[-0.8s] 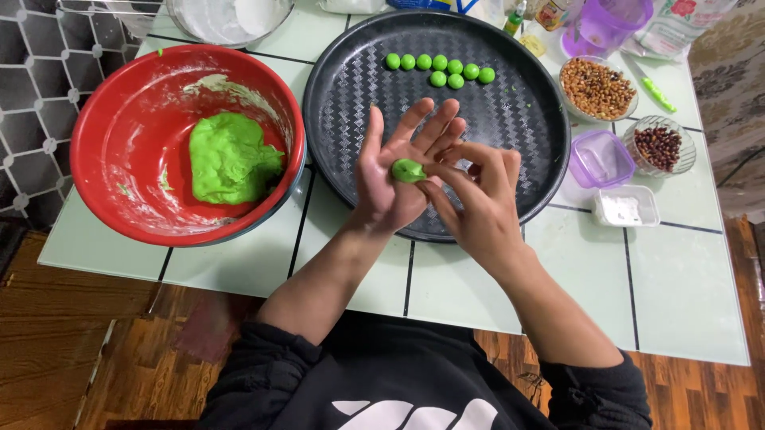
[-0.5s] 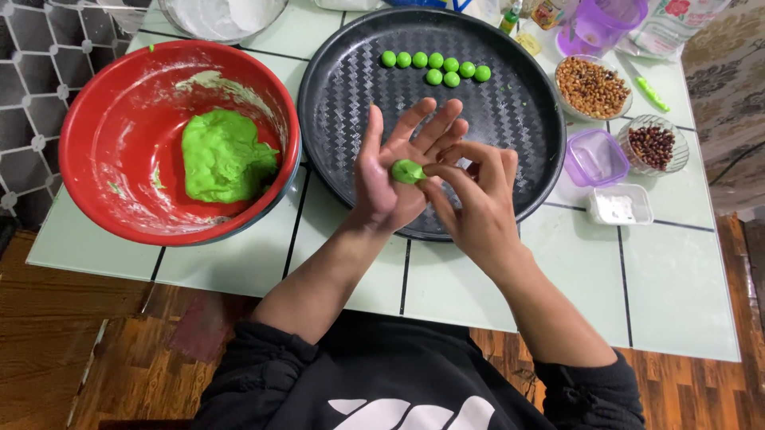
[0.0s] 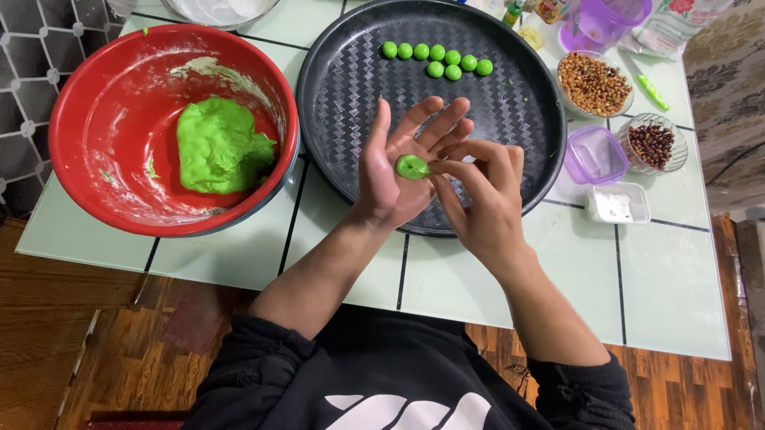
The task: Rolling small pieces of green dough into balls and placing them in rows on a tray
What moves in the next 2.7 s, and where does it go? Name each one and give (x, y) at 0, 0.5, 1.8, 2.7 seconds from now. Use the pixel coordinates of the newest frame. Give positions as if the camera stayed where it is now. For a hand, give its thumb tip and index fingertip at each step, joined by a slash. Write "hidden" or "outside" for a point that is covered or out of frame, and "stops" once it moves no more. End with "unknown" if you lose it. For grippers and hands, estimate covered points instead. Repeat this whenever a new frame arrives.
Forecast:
left hand: (379, 102)/(435, 99) (392, 105)/(447, 105) (405, 108)/(460, 115) (392, 108)/(453, 117)

